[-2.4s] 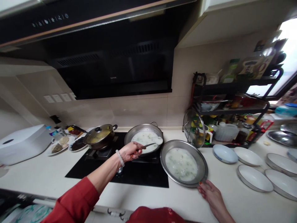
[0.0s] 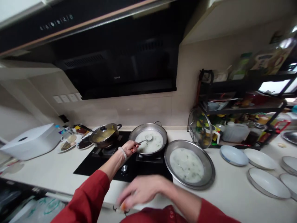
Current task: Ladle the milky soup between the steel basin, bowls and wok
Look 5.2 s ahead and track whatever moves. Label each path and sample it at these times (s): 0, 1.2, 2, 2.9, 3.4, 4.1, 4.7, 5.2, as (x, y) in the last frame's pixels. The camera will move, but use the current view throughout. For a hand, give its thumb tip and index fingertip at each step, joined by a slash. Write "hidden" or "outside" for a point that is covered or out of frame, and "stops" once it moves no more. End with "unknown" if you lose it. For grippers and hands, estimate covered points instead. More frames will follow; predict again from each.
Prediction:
steel ladle: (144, 141) (142, 141) (167, 152) (148, 136) (143, 141) (145, 139) (167, 147) (177, 157)
left hand: (140, 138)/(141, 140) (137, 144)/(136, 143) (160, 155)/(161, 155) (143, 142)/(145, 143) (141, 144)/(138, 145) (140, 143)/(139, 142) (158, 152)/(158, 152) (164, 171)/(169, 167)
right hand: (137, 183)/(137, 172) (189, 183)/(185, 180) (209, 180)/(213, 180) (206, 183)/(212, 181) stops

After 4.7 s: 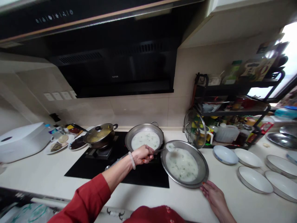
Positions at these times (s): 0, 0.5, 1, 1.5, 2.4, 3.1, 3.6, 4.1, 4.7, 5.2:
steel ladle: (163, 149) (173, 158) (138, 142) (141, 145) (149, 142) (171, 157) (155, 140) (141, 145) (142, 143) (145, 141)
left hand: (155, 154)/(155, 154) (161, 174)/(166, 169) (135, 149)/(135, 150) (137, 148)/(135, 148) (141, 146)/(141, 146) (160, 176)/(165, 169) (149, 148)/(149, 150) (141, 148)/(139, 147) (138, 146)/(136, 146) (139, 144)/(139, 145)

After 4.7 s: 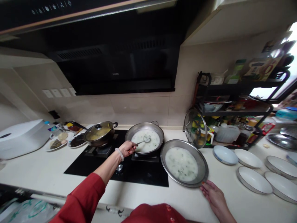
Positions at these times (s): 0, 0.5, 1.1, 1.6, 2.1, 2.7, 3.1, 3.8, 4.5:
steel ladle: (142, 142) (145, 140) (169, 159) (165, 146) (142, 144) (144, 143) (153, 142) (172, 155) (141, 146)
left hand: (138, 145)/(136, 145) (140, 143)/(139, 144) (162, 163)/(163, 165) (157, 155)/(160, 157) (140, 148)/(139, 150) (140, 145)/(138, 146) (147, 146)/(146, 147) (160, 169)/(165, 165) (141, 149)/(139, 150)

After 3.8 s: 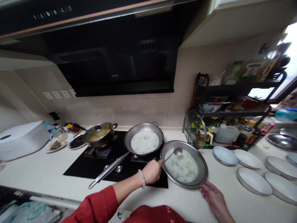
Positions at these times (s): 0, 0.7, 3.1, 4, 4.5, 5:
steel ladle: (171, 155) (140, 147) (140, 148) (145, 143) (168, 161) (165, 145)
left hand: (159, 170)/(164, 166) (141, 150)/(138, 151) (138, 151)/(134, 151) (140, 148)/(137, 149) (160, 165)/(162, 169) (157, 158)/(160, 155)

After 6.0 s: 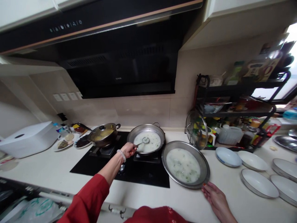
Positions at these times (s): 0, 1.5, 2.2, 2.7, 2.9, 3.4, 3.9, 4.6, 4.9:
steel ladle: hidden hidden (140, 144) (141, 143) (141, 143) (157, 144) (174, 159) (137, 138) (141, 144)

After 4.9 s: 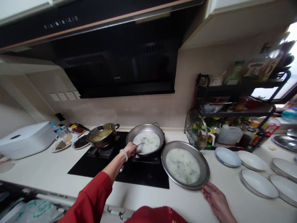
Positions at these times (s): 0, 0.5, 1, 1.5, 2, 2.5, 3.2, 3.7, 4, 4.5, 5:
steel ladle: (140, 144) (141, 142) (148, 142) (170, 155) (176, 163) (185, 168) (157, 142) (157, 140) (152, 138) (153, 138) (155, 143)
left hand: (139, 145)/(139, 145) (138, 145)/(136, 145) (143, 146)/(141, 147) (161, 174)/(165, 167) (175, 171)/(174, 174) (159, 187)/(163, 179) (123, 159)/(126, 162) (123, 160)/(128, 160) (124, 160)/(128, 160) (126, 158)/(128, 159) (131, 161)/(130, 163)
right hand: (202, 185)/(206, 182) (202, 185)/(207, 182) (202, 185)/(206, 182) (208, 182)/(213, 183) (175, 174)/(172, 178) (183, 172)/(181, 172) (164, 150)/(164, 152) (161, 137)/(161, 139) (154, 133)/(153, 133) (157, 141)/(156, 140) (164, 142)/(166, 142)

